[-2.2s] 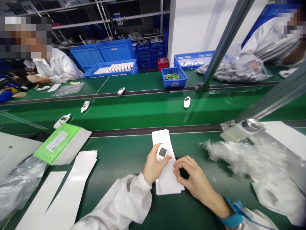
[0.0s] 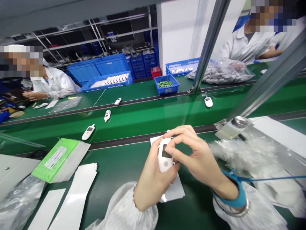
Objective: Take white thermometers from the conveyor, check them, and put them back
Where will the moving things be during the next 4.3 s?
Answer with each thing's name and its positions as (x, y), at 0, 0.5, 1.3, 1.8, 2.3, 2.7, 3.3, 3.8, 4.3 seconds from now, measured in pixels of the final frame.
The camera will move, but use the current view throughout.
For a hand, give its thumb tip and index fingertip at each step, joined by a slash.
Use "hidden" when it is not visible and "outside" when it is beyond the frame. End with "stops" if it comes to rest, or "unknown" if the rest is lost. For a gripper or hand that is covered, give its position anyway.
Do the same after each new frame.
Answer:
white digital thermometer: (165, 153) (164, 154) (175, 148) (151, 108) (169, 107) stops
white digital thermometer: (107, 116) (107, 116) (107, 116) (107, 116) (133, 102) (176, 123) (182, 104) (187, 105) (250, 90)
white digital thermometer: (88, 132) (88, 132) (88, 132) (88, 132) (88, 132) (88, 132) (133, 123) (131, 118) (141, 120)
left hand: (182, 162)/(170, 138) (178, 158)/(170, 138) (174, 134)/(179, 136) (152, 108)/(148, 108) (140, 110)/(137, 111) (167, 134)/(160, 137) (139, 122)/(135, 120) (137, 121)/(137, 121) (156, 124)/(146, 114)
right hand: (168, 146)/(169, 152) (168, 147)/(170, 149) (180, 132)/(178, 134) unknown

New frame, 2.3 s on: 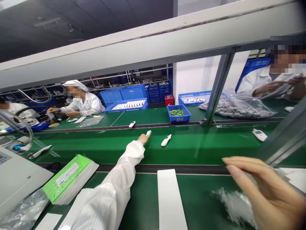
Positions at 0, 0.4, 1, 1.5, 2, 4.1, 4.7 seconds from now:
white digital thermometer: (148, 134) (182, 173) (194, 141) (201, 138) (260, 153) stops
white digital thermometer: (119, 153) (119, 153) (144, 148) (143, 143) (153, 156) (168, 164) (169, 165)
white wiping cloth: hidden hidden hidden hidden hidden outside (271, 173)
left hand: (152, 135)/(150, 136) (178, 172)/(169, 173) (149, 149)/(146, 145) (148, 147)/(147, 147) (167, 161)/(158, 146) (182, 169)/(169, 145) (184, 170)/(171, 147)

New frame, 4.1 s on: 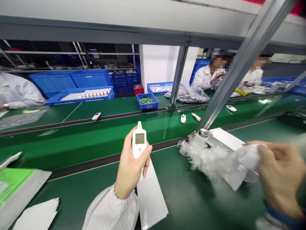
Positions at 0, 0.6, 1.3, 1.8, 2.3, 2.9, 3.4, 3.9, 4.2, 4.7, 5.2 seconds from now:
white digital thermometer: (139, 141) (141, 140) (143, 154) (147, 155) (125, 164) (130, 185) (131, 185) (131, 184) (133, 170) (147, 171) (148, 172)
white wiping cloth: (242, 165) (205, 135) (152, 159) (156, 168) (174, 163) (171, 157) stops
left hand: (152, 143)/(139, 127) (153, 144)/(141, 129) (167, 164)/(155, 137) (167, 167)/(159, 139) (153, 162)/(142, 138) (145, 185)/(133, 171) (146, 187)/(134, 172) (146, 185)/(134, 171) (155, 177)/(141, 152) (163, 175)/(152, 150) (165, 177)/(153, 150)
right hand: (259, 140)/(263, 146) (203, 131)/(202, 129) (160, 155)/(146, 151) (162, 161)/(149, 156) (174, 149)/(171, 145) (156, 200)/(153, 195) (153, 192)/(152, 195) (149, 201)/(148, 204) (145, 186)/(145, 190) (150, 166)/(153, 171) (151, 165)/(153, 170)

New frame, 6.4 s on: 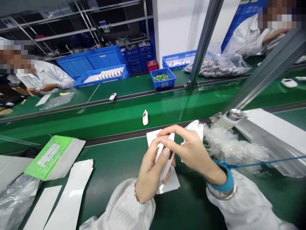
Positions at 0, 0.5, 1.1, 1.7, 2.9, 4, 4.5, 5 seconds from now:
white digital thermometer: (165, 155) (129, 88) (204, 101) stops
white digital thermometer: (145, 118) (145, 118) (162, 109) (192, 120) (176, 113) (139, 130) (159, 135) (166, 145)
white wiping cloth: (195, 130) (195, 130) (195, 130) (195, 130) (195, 130) (189, 141) (177, 152) (177, 142)
left hand: (169, 148)/(173, 141) (133, 101)/(128, 99) (159, 114)/(156, 113) (181, 116)/(189, 130) (182, 120)/(172, 114) (156, 131)/(149, 112) (173, 144)/(168, 126) (180, 158)/(177, 142)
right hand: (162, 136)/(160, 136) (223, 113)/(214, 111) (226, 109)/(218, 109) (184, 113)/(176, 112) (166, 155)/(175, 163) (195, 130)/(193, 132) (178, 127)/(180, 131) (173, 122)/(171, 125)

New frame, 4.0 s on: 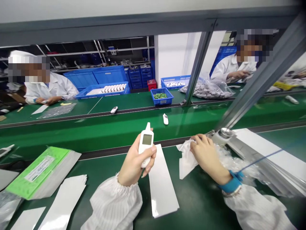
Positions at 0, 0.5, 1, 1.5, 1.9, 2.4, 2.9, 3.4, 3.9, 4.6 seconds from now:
white digital thermometer: (146, 144) (161, 149) (166, 160) (165, 154) (163, 163) (168, 162) (162, 158) (150, 178) (153, 179) (153, 179)
white wiping cloth: (187, 157) (177, 166) (176, 157) (179, 160) (175, 174) (179, 165) (190, 157) stops
left hand: (159, 145)/(151, 127) (173, 158)/(169, 141) (180, 173)/(177, 156) (178, 168)/(172, 146) (179, 178)/(176, 158) (182, 184)/(179, 159) (175, 175)/(168, 139) (160, 177)/(151, 164) (162, 179)/(154, 165) (162, 179)/(154, 165)
right hand: (193, 146)/(190, 148) (178, 142)/(179, 145) (173, 137)/(171, 140) (176, 149)/(170, 148) (160, 154)/(152, 152) (170, 140)/(164, 143) (182, 135)/(183, 133) (170, 202)/(167, 198) (167, 195)/(165, 199) (167, 196)/(166, 200)

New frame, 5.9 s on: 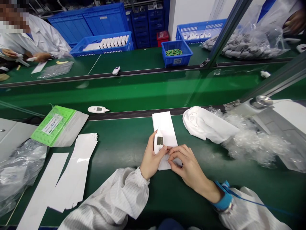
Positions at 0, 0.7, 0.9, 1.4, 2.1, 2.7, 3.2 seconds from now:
white digital thermometer: (159, 142) (162, 135) (168, 131) (169, 134) (169, 136) (175, 140) (135, 87)
left hand: (167, 144)/(160, 131) (177, 145)/(166, 123) (189, 150)/(173, 112) (197, 151)/(178, 112) (192, 145)/(181, 113) (193, 131)/(196, 124) (140, 79)/(137, 78)
right hand: (171, 159)/(171, 162) (167, 163)/(169, 167) (175, 136)/(177, 142) (183, 127)/(184, 134) (181, 126)/(186, 129) (186, 116)/(183, 115) (286, 85)/(274, 83)

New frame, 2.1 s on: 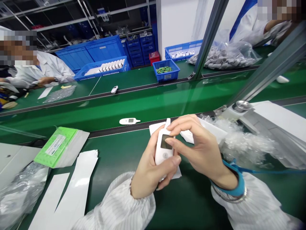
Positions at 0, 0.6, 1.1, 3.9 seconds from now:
white digital thermometer: (165, 146) (172, 149) (132, 102) (164, 101)
left hand: (179, 152)/(170, 124) (179, 140)/(184, 133) (136, 96)/(133, 95) unknown
right hand: (169, 136)/(172, 138) (172, 127)/(171, 126) (238, 97)/(231, 97) unknown

